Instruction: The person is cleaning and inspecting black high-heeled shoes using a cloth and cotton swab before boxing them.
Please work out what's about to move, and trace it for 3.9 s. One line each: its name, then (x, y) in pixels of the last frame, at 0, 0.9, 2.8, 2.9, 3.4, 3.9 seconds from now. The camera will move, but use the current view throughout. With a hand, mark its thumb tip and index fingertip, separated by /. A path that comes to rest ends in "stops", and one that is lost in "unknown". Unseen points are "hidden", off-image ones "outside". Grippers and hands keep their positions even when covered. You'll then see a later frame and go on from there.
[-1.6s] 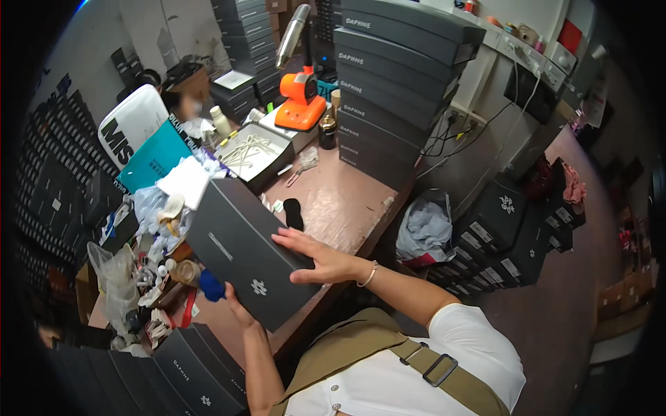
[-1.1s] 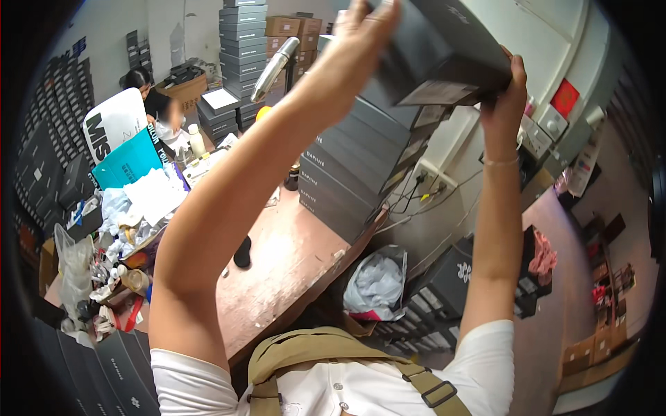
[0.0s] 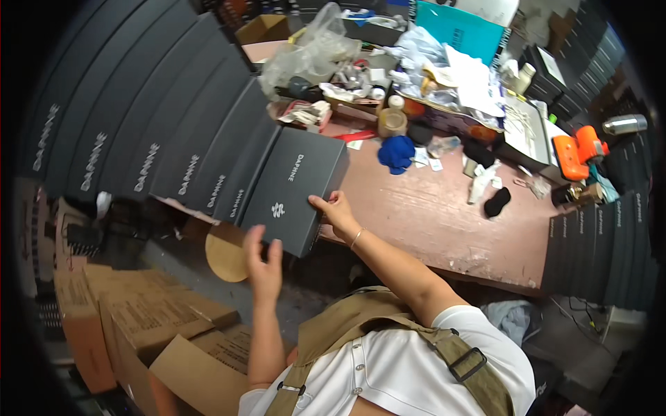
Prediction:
dark gray shoebox lid: (295, 187) (352, 154) (304, 179) stops
shoebox base with white lining: (302, 203) (435, 215) (431, 209) (431, 209) (431, 203) (427, 205)
white shoe dust bag: hidden hidden (427, 212) (427, 212) (425, 207) (415, 202)
white foam wrapping sheet: hidden (438, 213) (454, 211) (453, 212) (454, 198) (454, 197)
left hand: (283, 243)/(268, 228) (364, 196)/(355, 194) (405, 209)/(396, 200) (406, 209)/(399, 202) (401, 209)/(403, 205) (407, 205)/(384, 186)
right hand: (315, 198)/(329, 195) (457, 233)/(463, 215) (385, 258)/(381, 243) (403, 252)/(403, 234) (466, 215)/(466, 203) (410, 231)/(420, 209)

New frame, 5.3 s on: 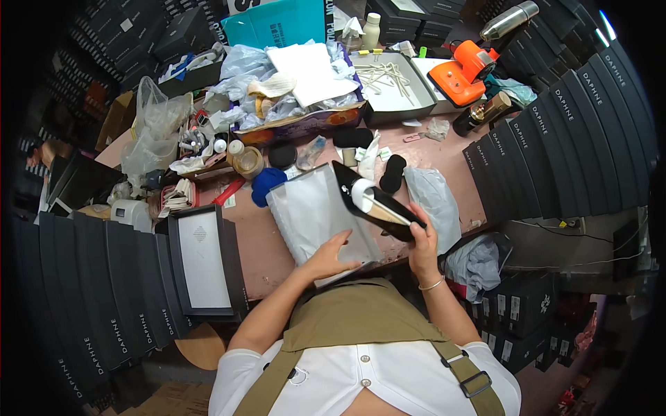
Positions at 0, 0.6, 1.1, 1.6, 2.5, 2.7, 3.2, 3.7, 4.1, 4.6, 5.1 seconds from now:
black patent high-heeled shoe: hidden hidden hidden (353, 227) (319, 235) (305, 233) (319, 252) (306, 266) (315, 269) (322, 266) (315, 267)
black patent high-heeled shoe: (377, 203) (334, 219) (318, 213) stops
white shoe dust bag: (435, 206) (435, 215) (345, 192) (310, 258) (256, 232) stops
white shoe dust bag: (321, 224) (300, 203) stops
white shoe support stick: (389, 211) (433, 193) (412, 194) (379, 197) (315, 243) (357, 187) hidden hidden hidden hidden hidden
white shoe support stick: hidden hidden hidden (364, 217) (334, 257) (360, 186) hidden hidden hidden hidden hidden
white foam toe insert: hidden hidden hidden hidden hidden (296, 214) (295, 232) (294, 250) (300, 251) (308, 253) (316, 255)
crumpled tissue wad: hidden hidden hidden hidden hidden (296, 219) (303, 236) (311, 254) hidden hidden hidden
left hand: (345, 258)/(345, 230) (319, 208)/(304, 203) (338, 226)/(349, 219) (272, 260)/(269, 243) (297, 227)/(313, 227) (278, 220)/(312, 221) (288, 237)/(319, 229) (276, 256)/(301, 247) (285, 254)/(311, 247) (289, 251)/(317, 245) (284, 259)/(311, 249)
right hand: (412, 225)/(407, 208) (430, 210)/(436, 204) (360, 239)/(362, 234) (377, 214)/(357, 210) (332, 248)/(333, 243) (378, 177)/(375, 170) (304, 239)/(303, 233) (320, 257)/(323, 250) (305, 258)/(304, 254) (317, 256)/(313, 251) (331, 264)/(330, 260)

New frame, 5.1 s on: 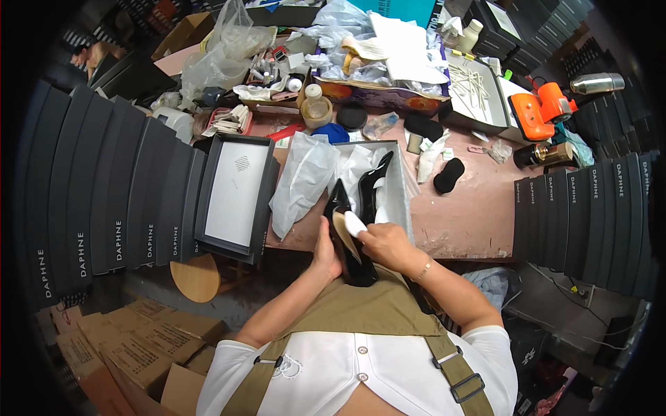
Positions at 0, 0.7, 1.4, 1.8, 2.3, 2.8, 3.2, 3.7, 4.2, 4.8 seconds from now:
black patent high-heeled shoe: (349, 235) (350, 247) (352, 254) (349, 257) (357, 260) (352, 245) (348, 254) (350, 242) (354, 239) (348, 235)
white foam toe insert: (354, 224) (383, 201) (383, 201) (383, 201) (383, 201) (383, 201) (383, 201) (386, 196) (359, 218) (353, 220)
left hand: (321, 216)/(350, 216) (318, 192)/(338, 197) (328, 184)/(337, 190) (328, 194)/(333, 199) (336, 202)/(344, 197) (334, 194)/(346, 182) (322, 197)/(335, 190) (330, 221)/(350, 217) (340, 216)/(357, 215) (328, 208)/(351, 210)
right hand: (367, 237)/(368, 233) (325, 218)/(329, 222) (339, 238)/(336, 226) (330, 226)/(335, 224) (340, 235)/(345, 232) (360, 267)/(345, 253) (333, 249)/(332, 242) (394, 203)/(393, 202) (372, 233)/(374, 205) (368, 235)/(360, 218)

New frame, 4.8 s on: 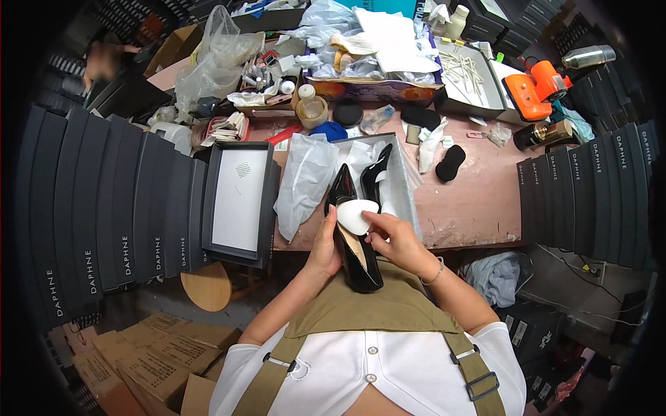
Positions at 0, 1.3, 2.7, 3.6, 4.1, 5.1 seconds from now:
black patent high-heeled shoe: (353, 231) (346, 225) (345, 226) (344, 222) (315, 171) (315, 171)
black patent high-heeled shoe: (374, 177) (374, 177) (374, 177) (374, 177) (370, 194) (347, 225)
white foam toe insert: (356, 215) (345, 215) (337, 206) (340, 201) (311, 174) hidden
white foam toe insert: hidden hidden hidden hidden (369, 181) (333, 204)
left hand: (330, 206)/(354, 206) (319, 209)/(346, 210) (331, 213)/(350, 214) (327, 204)/(346, 206) (347, 186)/(366, 188) (319, 208)/(340, 204)
right hand: (372, 229)/(363, 213) (360, 217)/(357, 204) (350, 223)/(349, 212) (345, 211)/(353, 167) (367, 222)/(371, 209) (343, 213)/(344, 205)

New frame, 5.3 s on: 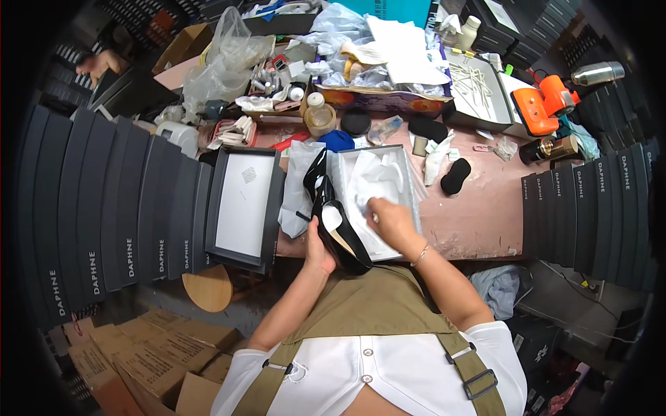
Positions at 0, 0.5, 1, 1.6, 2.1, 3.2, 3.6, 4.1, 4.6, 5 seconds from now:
black patent high-heeled shoe: (338, 227) (357, 237) (360, 240) (349, 239) (350, 255) (357, 258) (362, 255) (363, 244) (335, 232) (344, 231)
white foam toe insert: (332, 216) (349, 220) (352, 223) (376, 207) (376, 207) (376, 207) (376, 207) (376, 207) (371, 201) (340, 221)
crumpled tissue wad: (366, 203) (382, 189) stops
left hand: (314, 215)/(336, 211) (335, 218)/(356, 220) (340, 220)/(362, 224) (327, 219)/(344, 216) (317, 195)/(325, 198) (329, 197)/(340, 193) (330, 195)/(340, 196) (323, 219)/(342, 217) (304, 205)/(341, 209) (313, 212)/(335, 206)
right hand: (369, 216)/(372, 208) (355, 231)/(355, 224) (356, 239)/(357, 234) (327, 216)/(334, 220) (316, 225)/(323, 229) (339, 243)/(340, 238) (330, 236)/(336, 234) (334, 239)/(338, 235) (381, 211)/(382, 205) (349, 234)/(350, 230)

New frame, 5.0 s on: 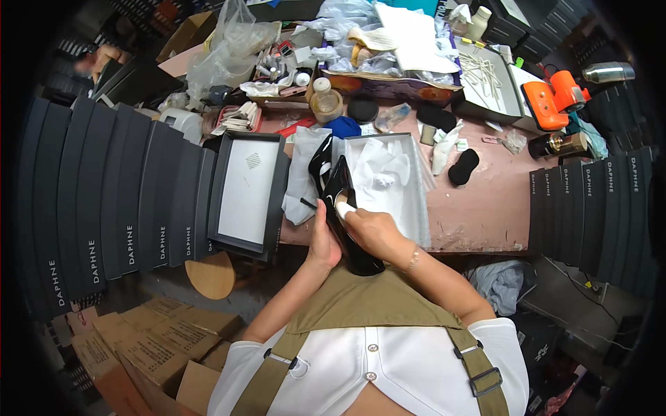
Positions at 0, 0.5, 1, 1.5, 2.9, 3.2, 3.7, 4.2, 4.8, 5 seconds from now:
black patent high-heeled shoe: (348, 219) (339, 221) (350, 219) (355, 216) (366, 223) (356, 219) (359, 218) (364, 214) (373, 217) (376, 221)
white shoe dust bag: (380, 179) (380, 179) (380, 179) (389, 165) stops
white foam toe insert: (344, 209) (336, 210) (349, 205) (355, 203) (362, 204) (350, 202) (356, 197) (359, 195) (372, 196) (376, 202)
crumpled tissue wad: (386, 180) (386, 180) (386, 180) (386, 180) (386, 180) (386, 180) (357, 208) (358, 202) (376, 201) (381, 206)
left hand: (317, 200)/(340, 193) (339, 222)/(327, 203) (348, 220)/(336, 195) (354, 218)/(340, 192) (353, 207)/(347, 197) (347, 204)/(339, 194) (347, 199)/(342, 189) (357, 209)/(346, 182) (365, 212)/(359, 184) (366, 216)/(365, 187)
right hand: (354, 223)/(354, 218) (403, 165)/(403, 158) (422, 183)/(415, 165) (398, 179)/(393, 172) (362, 212)/(363, 174) (372, 201)/(378, 193) (364, 222)/(371, 206) (366, 213)/(370, 204) (373, 206)/(387, 167) (377, 211)/(391, 172)

